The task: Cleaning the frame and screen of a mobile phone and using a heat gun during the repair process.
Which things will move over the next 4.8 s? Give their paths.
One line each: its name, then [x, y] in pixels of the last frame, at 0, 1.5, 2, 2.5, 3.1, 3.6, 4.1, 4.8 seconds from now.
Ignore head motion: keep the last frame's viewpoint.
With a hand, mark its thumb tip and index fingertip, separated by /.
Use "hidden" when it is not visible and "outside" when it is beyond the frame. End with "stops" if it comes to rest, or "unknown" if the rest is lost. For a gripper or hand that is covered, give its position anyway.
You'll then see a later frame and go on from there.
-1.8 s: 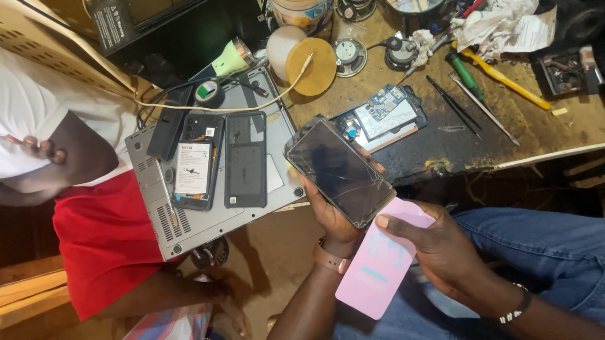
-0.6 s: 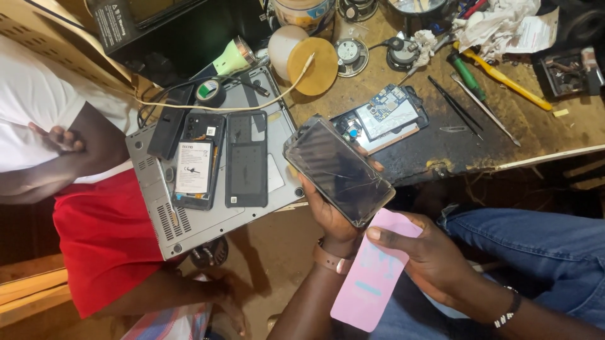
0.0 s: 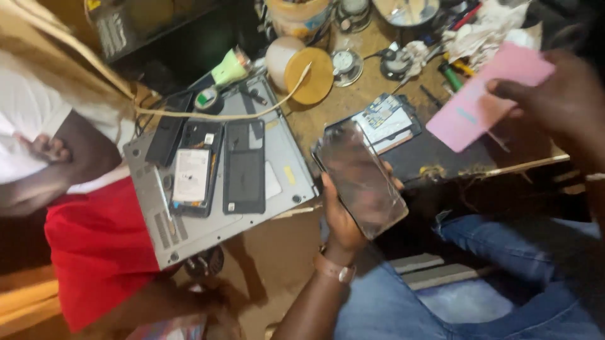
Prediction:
phone with cracked screen: [360, 178] [401, 187] [405, 189] [409, 189] [409, 186] [410, 184] [408, 179] [413, 176]
pink plastic card: [489, 96] [475, 91] stops
left hand: [324, 177]/[376, 160] [417, 224]/[370, 145] [423, 228]/[372, 151] [422, 227]/[371, 150] [416, 224]/[364, 147] [409, 223]/[358, 142] [403, 218]/[354, 138] [397, 217]/[347, 139]
right hand: [491, 93]/[531, 62] [431, 213]/[407, 151] [437, 210]/[411, 154] [441, 209]/[415, 153] [447, 210]/[418, 151] [454, 209]/[424, 144] [456, 206]/[428, 136] [464, 202]/[438, 132]

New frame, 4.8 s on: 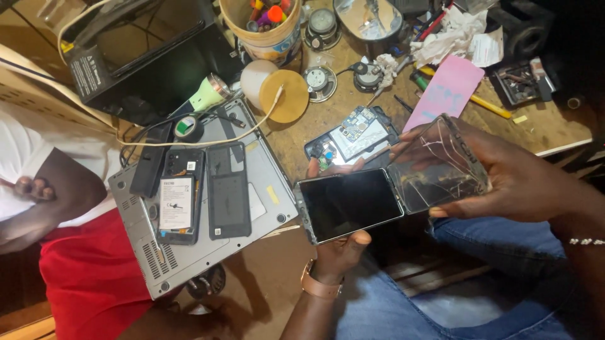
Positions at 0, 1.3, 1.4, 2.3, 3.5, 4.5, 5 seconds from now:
phone with cracked screen: [378, 193] [378, 194] [378, 194] [376, 195] [382, 216] outside outside
left hand: [361, 238]/[314, 160] [360, 236]/[315, 162] [360, 237]/[315, 163] [358, 239]/[314, 162] [346, 202]/[412, 204] outside outside
right hand: [431, 215]/[401, 146] [429, 218]/[398, 148] [429, 218]/[397, 149] [425, 218]/[397, 143] [447, 170]/[429, 144] outside outside

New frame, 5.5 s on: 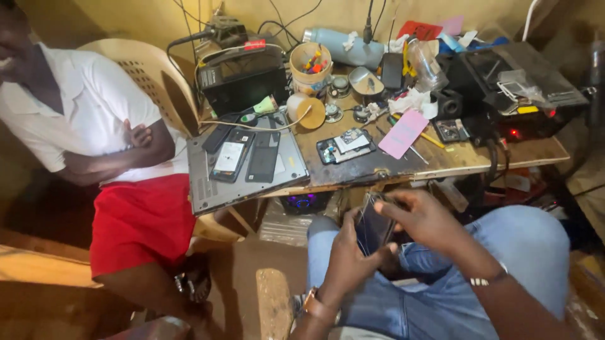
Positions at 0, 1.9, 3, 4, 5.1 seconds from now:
phone with cracked screen: [374, 227] [333, 155] [323, 145] [328, 150] [330, 147]
black smartphone with photo wallpaper: [244, 66] [257, 44] [270, 40] [253, 59] [261, 56]
left hand: [393, 246]/[367, 209] [329, 164]/[335, 152] [320, 144]/[331, 144] [326, 153]/[334, 147] [327, 148]/[332, 146]
right hand: [377, 204]/[372, 213] [244, 48]/[246, 33] [273, 21]/[259, 35] [265, 77]/[252, 54] [275, 61]/[263, 39]

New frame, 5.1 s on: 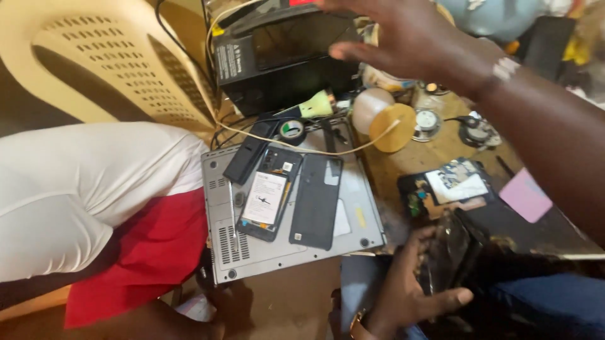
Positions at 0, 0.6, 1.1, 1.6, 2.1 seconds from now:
phone with cracked screen: [452, 253] [517, 233] [497, 176] [500, 174] [503, 177]
pink plastic card: [526, 195] [526, 195] [545, 167] [553, 180] [495, 198]
left hand: [464, 287]/[442, 228] [535, 270]/[490, 205] [492, 212]/[473, 159] [498, 211]/[480, 156] [496, 210]/[481, 164]
right hand: [358, 59]/[340, 8] outside [574, 178]/[594, 175] [602, 182]/[595, 162] [545, 181]/[546, 147]

